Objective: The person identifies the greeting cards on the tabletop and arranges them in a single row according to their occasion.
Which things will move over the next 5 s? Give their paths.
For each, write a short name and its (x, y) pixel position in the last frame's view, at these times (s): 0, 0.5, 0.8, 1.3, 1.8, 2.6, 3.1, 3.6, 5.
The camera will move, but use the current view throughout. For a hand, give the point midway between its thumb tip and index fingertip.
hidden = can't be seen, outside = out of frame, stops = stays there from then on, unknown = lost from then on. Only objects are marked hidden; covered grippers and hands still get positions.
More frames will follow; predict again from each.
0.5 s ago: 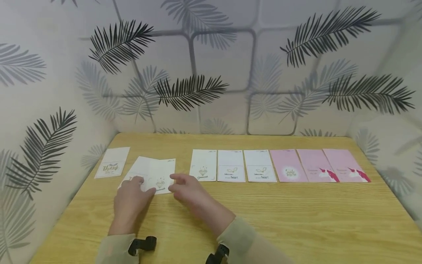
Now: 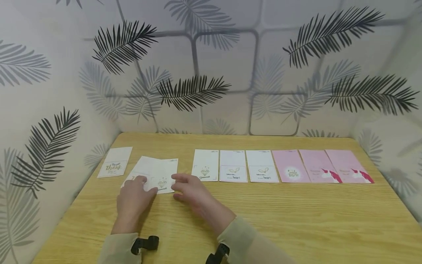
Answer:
white card with gold diamond design: (164, 176) (162, 174) (164, 173) (166, 169) (171, 166) (176, 160) (177, 162) stops
left hand: (156, 180) (156, 180) (156, 179) (158, 173) (162, 167) (167, 161) (169, 163) (170, 165) (155, 164)
right hand: (175, 178) (174, 179) (174, 180) (177, 177) (184, 172) (187, 169) (186, 171) (181, 171) (176, 174)

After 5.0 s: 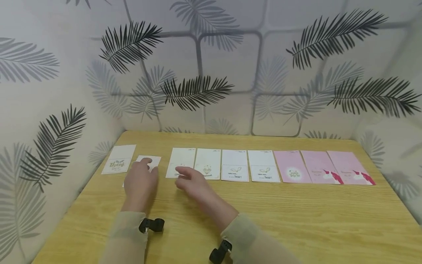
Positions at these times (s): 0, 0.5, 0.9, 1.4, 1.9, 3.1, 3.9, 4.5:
white thank-you card with gold lettering: (143, 171) (143, 172) (143, 172) (143, 172) (143, 173) (144, 167) (152, 160) (155, 159)
left hand: (158, 162) (139, 167) (135, 171) (137, 176) (138, 177) (135, 168) (141, 163) (145, 162)
right hand: (179, 172) (169, 175) (163, 176) (158, 176) (158, 176) (157, 180) (163, 175) (164, 172)

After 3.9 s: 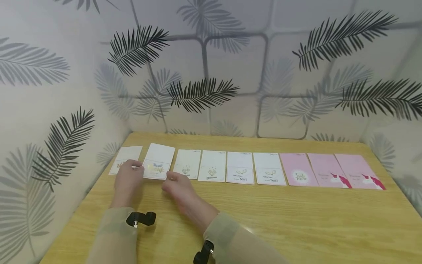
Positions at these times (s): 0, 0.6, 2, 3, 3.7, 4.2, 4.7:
left hand: (147, 164) (151, 163) (151, 167) (129, 161) (123, 166) (124, 168) (125, 170)
right hand: (169, 177) (170, 173) (166, 176) (160, 170) (154, 166) stops

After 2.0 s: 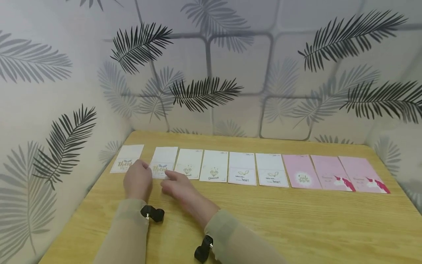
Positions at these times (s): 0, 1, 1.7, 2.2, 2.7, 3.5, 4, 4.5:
white thank-you card with gold lettering: (127, 158) (127, 158) (128, 158) (129, 158) (129, 159) (127, 157) (132, 156) (136, 159)
left hand: (153, 166) (131, 160) (124, 165) (125, 167) (126, 168) (120, 163) (123, 162) (128, 164)
right hand: (167, 175) (161, 170) (155, 165) (155, 165) (155, 166) (153, 167) (146, 168) (143, 170)

